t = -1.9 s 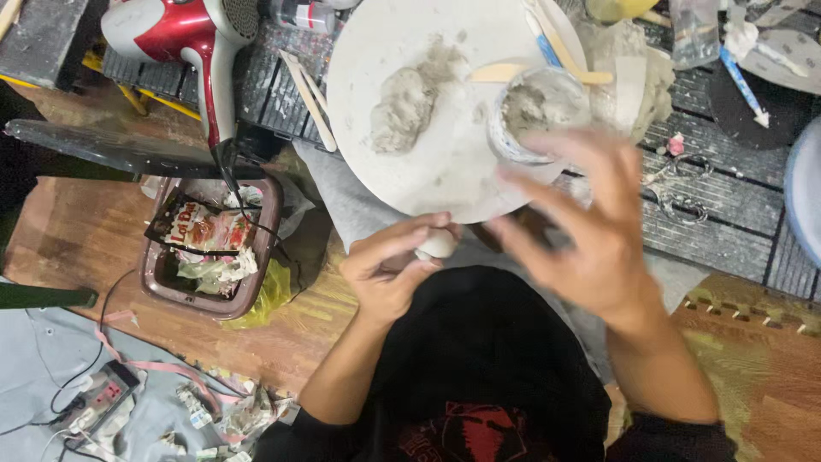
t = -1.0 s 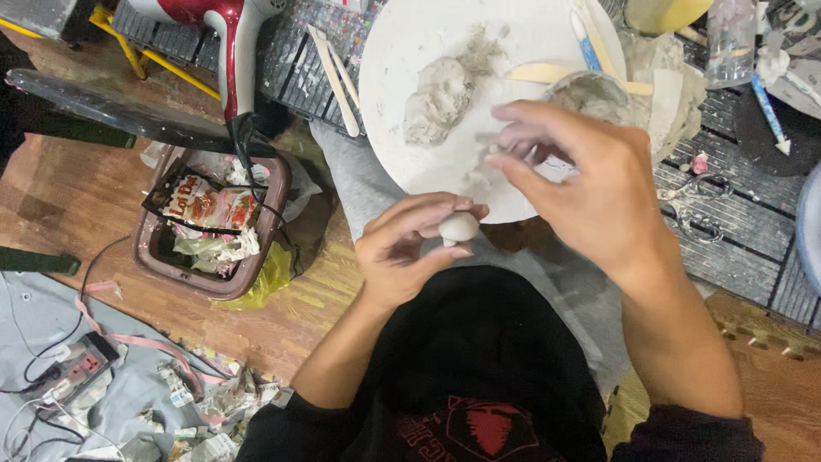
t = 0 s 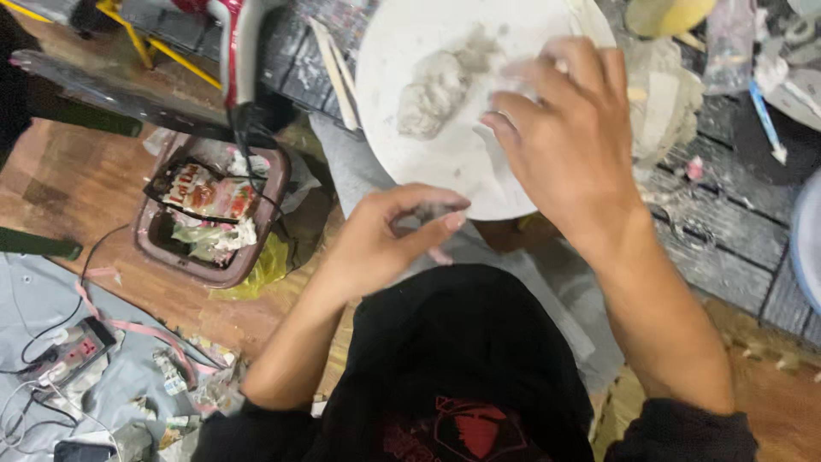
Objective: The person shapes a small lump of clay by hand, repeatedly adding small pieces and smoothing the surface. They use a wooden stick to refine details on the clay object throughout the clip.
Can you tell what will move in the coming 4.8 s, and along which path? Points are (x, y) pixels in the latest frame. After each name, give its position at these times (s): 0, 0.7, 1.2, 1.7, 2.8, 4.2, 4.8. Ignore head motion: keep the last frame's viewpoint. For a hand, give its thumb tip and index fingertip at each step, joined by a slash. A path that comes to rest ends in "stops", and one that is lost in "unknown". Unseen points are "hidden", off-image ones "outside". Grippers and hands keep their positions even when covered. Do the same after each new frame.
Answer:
small rounded clay figurine: (432, 213) (424, 229) (468, 238) (507, 244) (502, 254) (566, 288) (551, 276)
tiny pinch of clay: hidden hidden hidden (564, 180) hidden (621, 247) (589, 257)
left hand: (454, 225)/(464, 207) (441, 234)/(444, 213) (477, 262)/(490, 215) (517, 271)/(528, 228) (509, 277)/(519, 235) (565, 315)/(581, 268) (557, 299)/(565, 261)
right hand: (493, 127)/(500, 107) (428, 157)/(423, 140) (527, 177)/(532, 165) (564, 194)/(569, 169) (477, 166)/(480, 161) (620, 253)/(628, 245) (594, 258)/(607, 233)

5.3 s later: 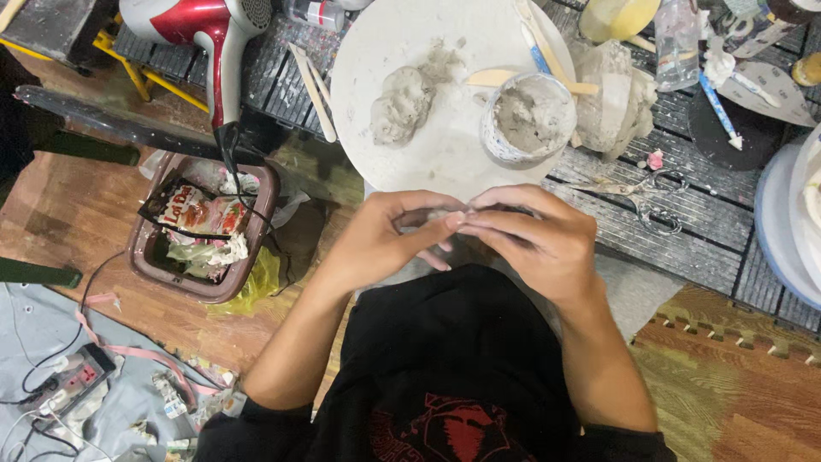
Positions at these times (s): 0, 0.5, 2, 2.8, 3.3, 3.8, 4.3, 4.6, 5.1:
small rounded clay figurine: (443, 218) hidden (443, 235) (490, 259) (520, 274) (514, 271) (512, 253) (510, 253) (514, 246)
left hand: (455, 224)/(468, 213) (450, 245)/(461, 236) (435, 234)/(449, 227) (514, 303)/(520, 287) (525, 299)/(544, 271) (521, 289)/(533, 259) (520, 274)/(535, 231) (519, 272)/(528, 230) (521, 267)/(532, 233)
right hand: (470, 226)/(475, 211) (471, 243)/(476, 216) (471, 198)/(463, 174) (527, 312)/(524, 295) (581, 269)/(575, 256) (559, 276)/(570, 271) (567, 270)/(566, 248) (570, 285)/(581, 275) (564, 296)/(563, 280)

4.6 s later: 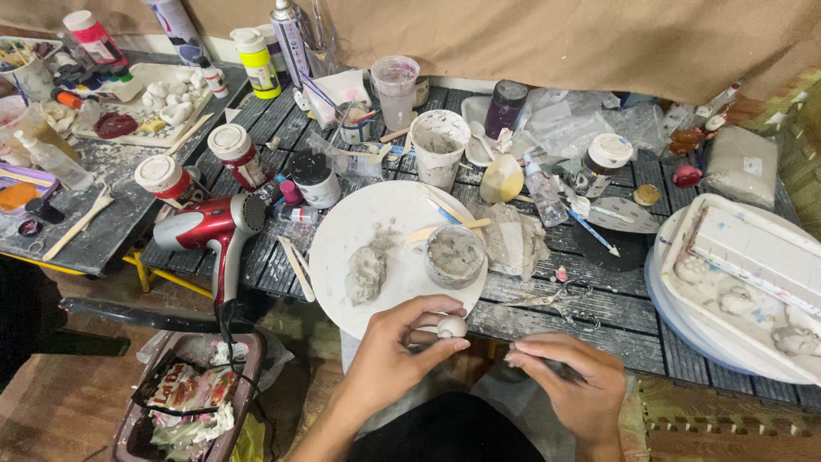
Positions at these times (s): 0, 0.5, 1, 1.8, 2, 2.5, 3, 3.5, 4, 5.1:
small rounded clay figurine: (452, 329) (452, 320) (460, 312) (479, 329) (481, 331) (483, 345) (496, 388) (482, 386) (489, 388) (456, 383)
left hand: (463, 344)/(461, 306) (461, 338)/(463, 307) (469, 332)/(472, 296) (487, 347)/(491, 313) (487, 351)/(490, 314) (484, 364)/(489, 327) (500, 395)/(493, 372) (496, 412)/(485, 387) (490, 405)/(486, 381) (458, 408)/(448, 374)
right hand: (519, 356)/(523, 343) (517, 368)/(510, 352) (506, 397)/(526, 382) (516, 400)/(518, 386) (516, 380)/(517, 363) (525, 372)/(532, 356) (522, 396)/(531, 378) (517, 424)/(526, 391) (513, 412)/(524, 400) (481, 398)/(491, 379)

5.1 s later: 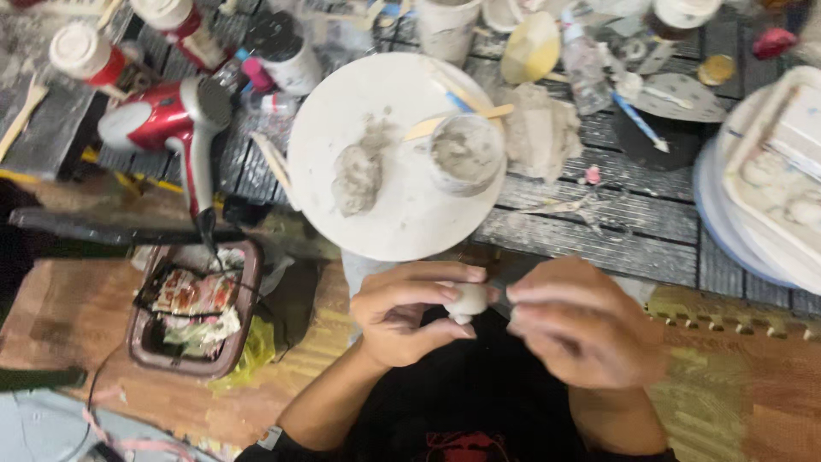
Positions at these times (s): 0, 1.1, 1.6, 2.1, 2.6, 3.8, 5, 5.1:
small rounded clay figurine: (466, 302) (359, 284) (362, 287) (361, 286) (364, 284) (441, 276) (466, 285) (467, 285)
left hand: (467, 331)/(456, 292) (366, 301)/(352, 276) (368, 303)/(354, 278) (366, 302)/(354, 278) (368, 300)/(356, 276) (448, 302)/(434, 272) (473, 314)/(464, 277) (475, 314)/(466, 277)
right hand: (496, 321)/(512, 302) (326, 215)/(321, 201) (326, 213)/(327, 199) (321, 212)/(321, 203) (339, 217)/(336, 204) (521, 251)/(519, 234) (531, 306)/(539, 289) (550, 306)/(543, 287)

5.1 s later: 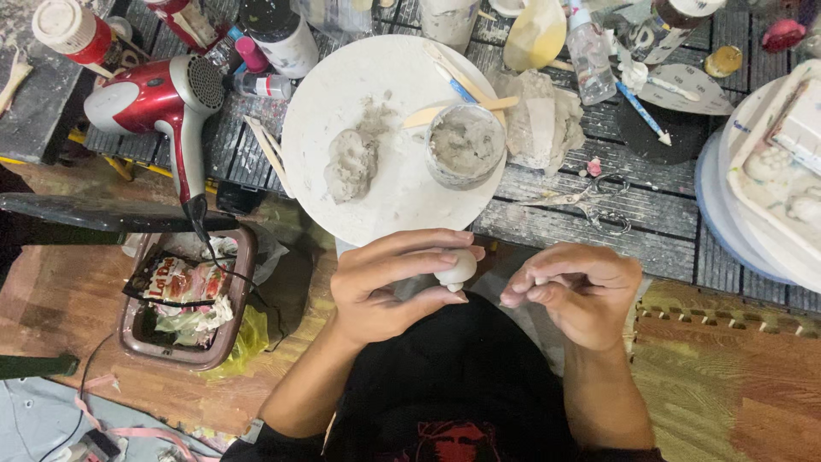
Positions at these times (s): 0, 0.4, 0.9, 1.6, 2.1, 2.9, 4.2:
small rounded clay figurine: (455, 268) (468, 272) (475, 280) (482, 274) (491, 286) (492, 282) (509, 319)
tiny pinch of clay: (540, 280) (542, 278) (547, 320) hidden hidden hidden hidden
left hand: (464, 298)/(455, 259) (472, 303)/(466, 262) (476, 312)/(471, 270) (483, 309)/(481, 264) (490, 310)/(492, 280) (491, 310)/(494, 271) (500, 341)/(502, 316)
right hand: (542, 292)/(536, 273) (543, 278)/(533, 262) (538, 337)/(544, 304) (543, 276)/(544, 266) (528, 311)/(551, 288) (557, 311)/(558, 295) (514, 346)/(544, 298)

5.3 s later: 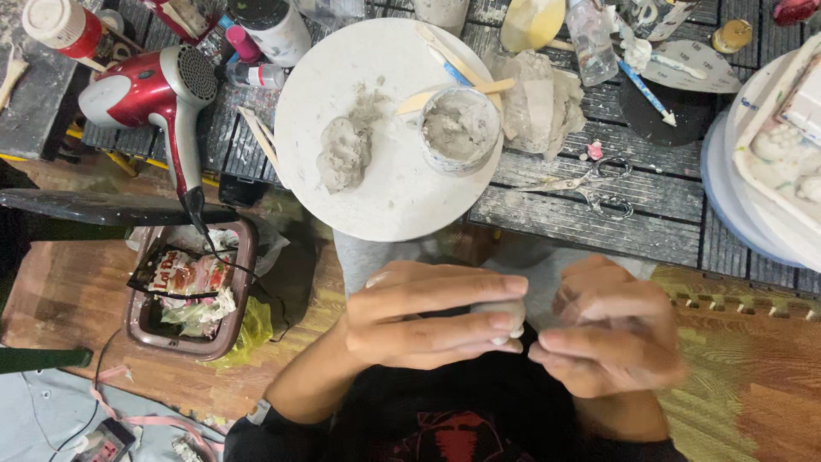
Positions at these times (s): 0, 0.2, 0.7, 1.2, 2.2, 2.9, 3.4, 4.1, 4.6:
small rounded clay figurine: (500, 320) (502, 296) (507, 300) (511, 320) (504, 295) (495, 339) (495, 326) (495, 327) (483, 334)
left hand: (508, 342)/(501, 313) (507, 320)/(511, 288) (512, 320)/(509, 277) (514, 356)/(508, 286) (517, 324)/(496, 276) (495, 362)/(490, 318) (489, 347)/(471, 306) (494, 345)/(485, 314) (483, 360)/(468, 330)
right hand: (532, 351)/(551, 337) (539, 301)/(540, 288) (538, 303)/(540, 281) (527, 334)/(547, 327) (472, 315)/(523, 267) (510, 415)/(513, 320) (524, 435)/(516, 290) (524, 390)/(538, 314) (498, 392)/(525, 352)

